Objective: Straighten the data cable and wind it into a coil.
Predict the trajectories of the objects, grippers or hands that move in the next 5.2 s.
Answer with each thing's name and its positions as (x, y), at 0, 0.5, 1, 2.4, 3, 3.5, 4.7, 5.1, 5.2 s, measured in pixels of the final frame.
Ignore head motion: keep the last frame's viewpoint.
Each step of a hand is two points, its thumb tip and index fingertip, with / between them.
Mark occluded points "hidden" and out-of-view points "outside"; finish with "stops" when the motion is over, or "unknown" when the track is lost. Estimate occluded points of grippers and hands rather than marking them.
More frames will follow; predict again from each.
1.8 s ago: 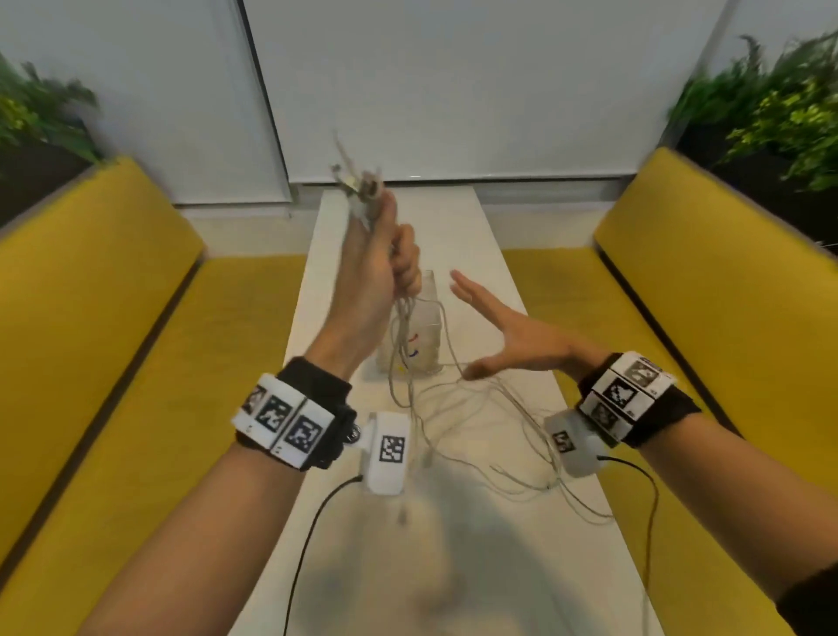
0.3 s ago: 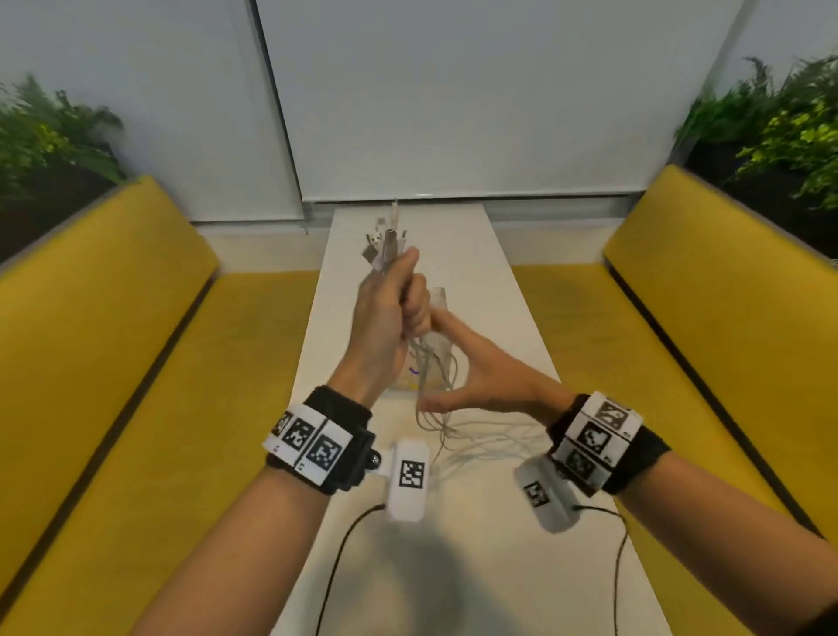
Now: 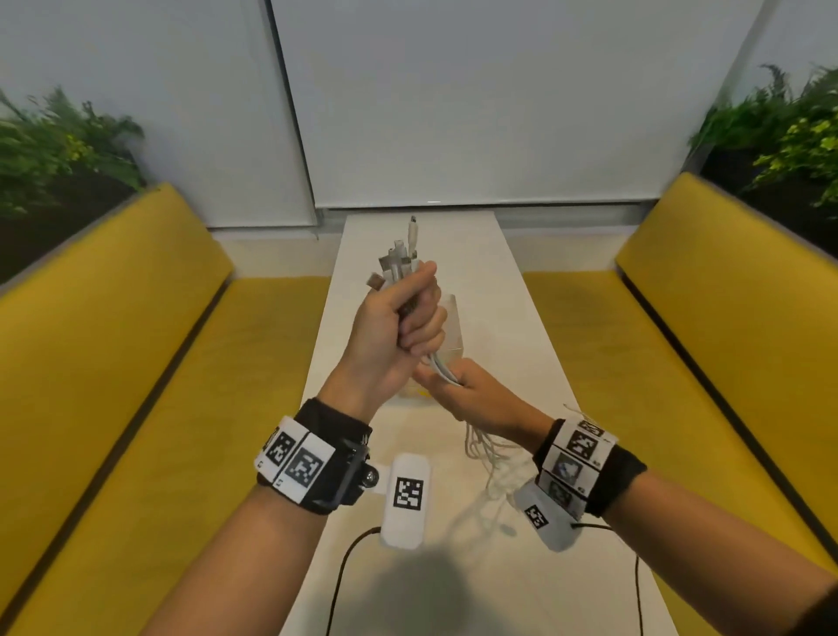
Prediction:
bundle of white data cables: (441, 368) (440, 381) (459, 398) (455, 378) (423, 371) (462, 409) (426, 347) (449, 415) (447, 414)
left hand: (432, 268)/(419, 305) (412, 259)/(401, 311) (466, 306)/(419, 351) (438, 347)/(452, 375) (404, 277)/(417, 317) (481, 422)/(442, 442) (426, 296)/(438, 325) (474, 416)/(446, 436) (465, 445)/(433, 454)
right hand: (415, 368)/(451, 398) (419, 415)/(437, 418) (411, 407)/(451, 416) (435, 354)/(439, 368) (415, 411)/(446, 445) (458, 411)/(463, 422) (417, 375)/(428, 423) (443, 419)/(459, 414) (444, 403)/(466, 405)

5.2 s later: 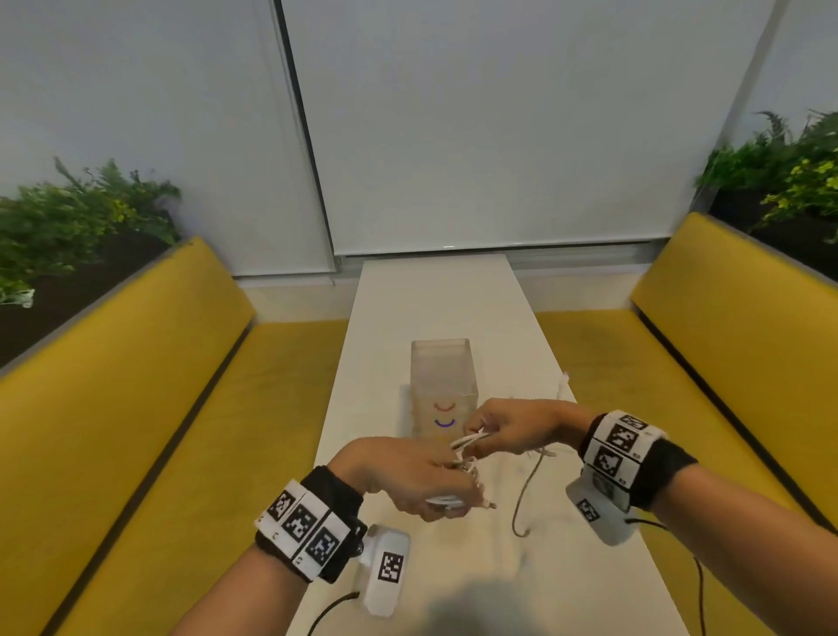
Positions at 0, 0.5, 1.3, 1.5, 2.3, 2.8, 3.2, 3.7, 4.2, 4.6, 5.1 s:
bundle of white data cables: (463, 466) (431, 395) (438, 381) (467, 432) (443, 445) (452, 420) (450, 417) (451, 397) (469, 375) (479, 346) (503, 347)
left hand: (483, 499)/(451, 508) (454, 377)/(460, 402) (451, 359)/(446, 381) (501, 424)/(473, 452) (501, 485)/(486, 476) (484, 466)/(476, 445) (464, 469)/(468, 451) (469, 439)/(464, 411) (470, 425)/(461, 375) (502, 449)/(510, 443) (494, 415)/(498, 415)
right hand: (461, 453)/(483, 456) (450, 383)/(455, 398) (413, 432)/(448, 470) (433, 498)/(441, 483) (445, 422)/(450, 445) (466, 403)/(462, 435) (458, 421)/(449, 423) (462, 404)/(452, 399) (483, 384)/(475, 383) (491, 364)/(487, 362) (505, 365)/(504, 360)

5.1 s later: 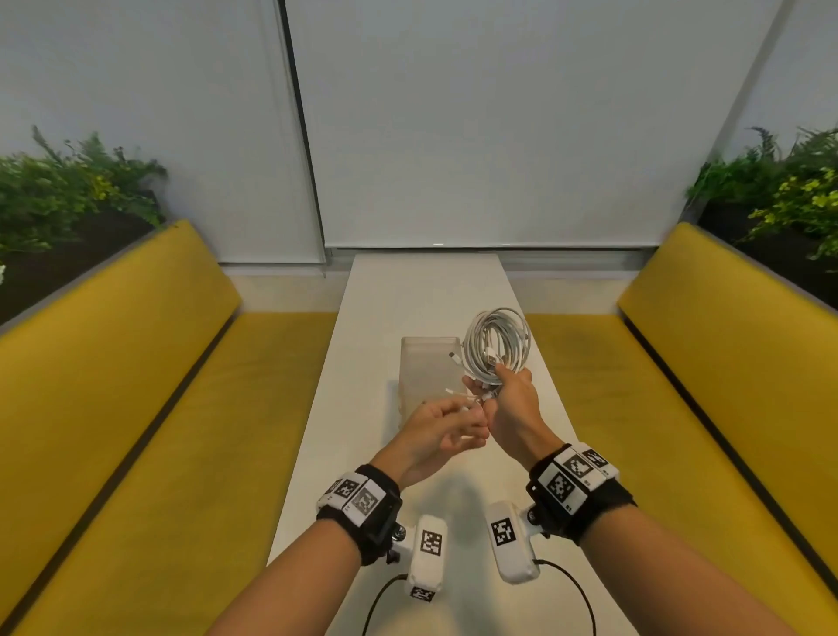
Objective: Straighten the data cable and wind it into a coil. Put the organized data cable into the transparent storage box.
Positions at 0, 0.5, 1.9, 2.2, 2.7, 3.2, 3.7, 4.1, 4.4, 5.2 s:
bundle of white data cables: (495, 348) (503, 331) (441, 342) (445, 367) (421, 412) (412, 426) (399, 425) (382, 411) (370, 408) (405, 372)
left hand: (484, 416)/(487, 416) (469, 384)/(479, 387) (445, 358)/(458, 351) (446, 367)/(446, 360) (435, 417)/(429, 414) (427, 422)/(424, 422) (420, 442)/(414, 430) (405, 428)/(396, 419) (391, 428)/(378, 421) (409, 397)/(395, 362)
right hand: (497, 366)/(495, 361) (499, 353)/(500, 343) (438, 376)/(428, 358) (435, 398)/(424, 384) (417, 444)/(404, 435) (424, 423)/(402, 431) (427, 424)/(405, 438) (425, 406)/(425, 408) (426, 404)/(425, 408) (438, 445)/(436, 447)

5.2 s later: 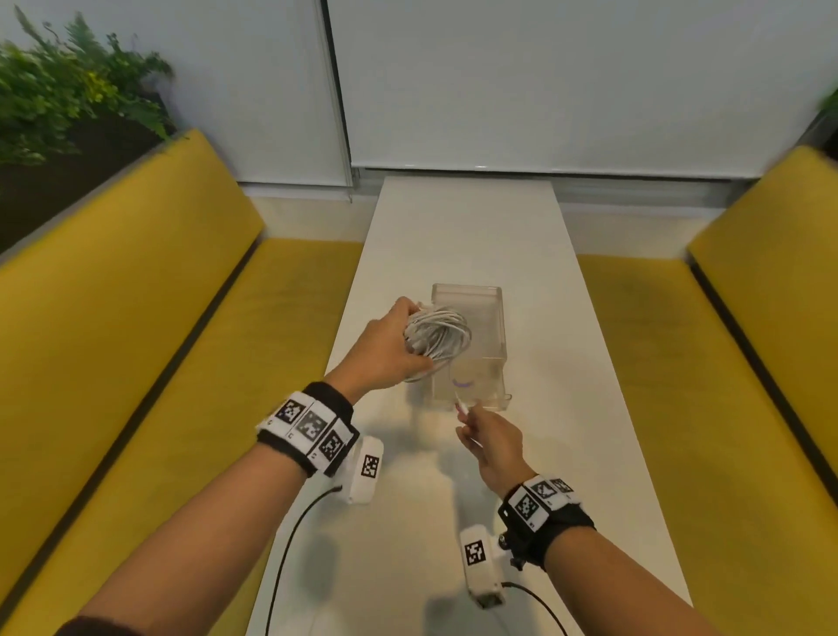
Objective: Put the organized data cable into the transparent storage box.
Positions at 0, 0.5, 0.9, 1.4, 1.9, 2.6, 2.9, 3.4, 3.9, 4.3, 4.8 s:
bundle of white data cables: (436, 336) (479, 379) (490, 386) (484, 383) (487, 386) (497, 389) (481, 380) (486, 391) (483, 385) (471, 379) (479, 374)
transparent drawer with red handle: (470, 380) (481, 387) (483, 391) (479, 390) (479, 392) (485, 388) (477, 390) (479, 387) stops
left hand: (439, 366)/(424, 322) (456, 389)/(475, 369) (464, 388)/(484, 363) (465, 406)/(469, 390) (472, 398)/(491, 366) (485, 397)/(491, 379) (479, 402)/(485, 398) (473, 392)/(470, 392) (486, 403)/(500, 371) (428, 435)/(453, 377) (463, 396)/(452, 393)
right hand: (469, 415)/(466, 417) (469, 422)/(466, 407) (470, 422)/(465, 412) (471, 424)/(466, 416) (470, 424)/(465, 422) (481, 430)/(471, 422) (470, 423)/(467, 425) (468, 418)/(468, 418) (478, 414)/(472, 416) stops

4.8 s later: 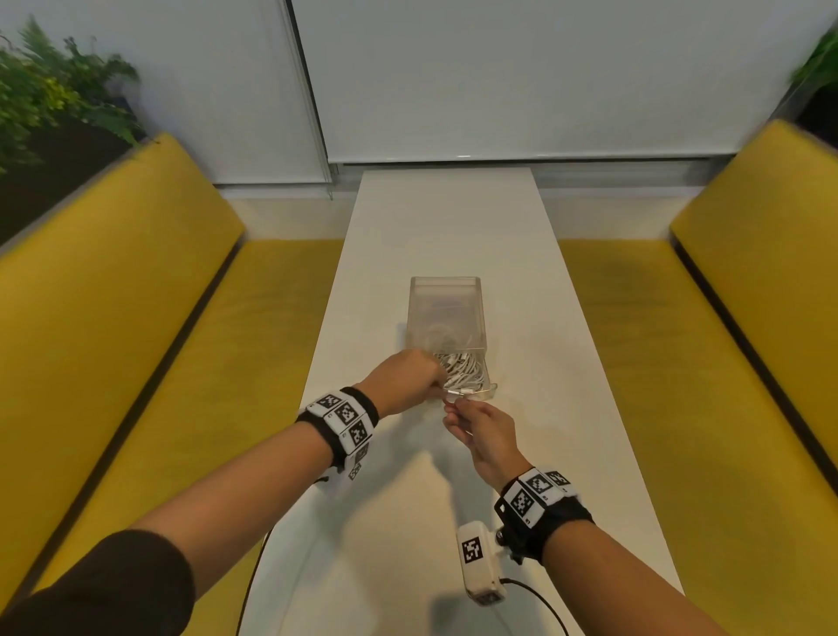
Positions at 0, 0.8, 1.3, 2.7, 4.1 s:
bundle of white data cables: (458, 366) (457, 358) (463, 357) (446, 322) (446, 322)
transparent drawer with red handle: (454, 375) (453, 370) (456, 370) (447, 357) (448, 352)
left hand: (442, 389)/(432, 387) (430, 383)/(441, 375) (456, 378)/(448, 374) (393, 496)/(405, 499) (375, 481)/(392, 483)
right hand: (457, 405)/(450, 406) (451, 395)/(445, 393) (453, 394)/(451, 390) (446, 368)/(441, 369) (450, 365)/(444, 365)

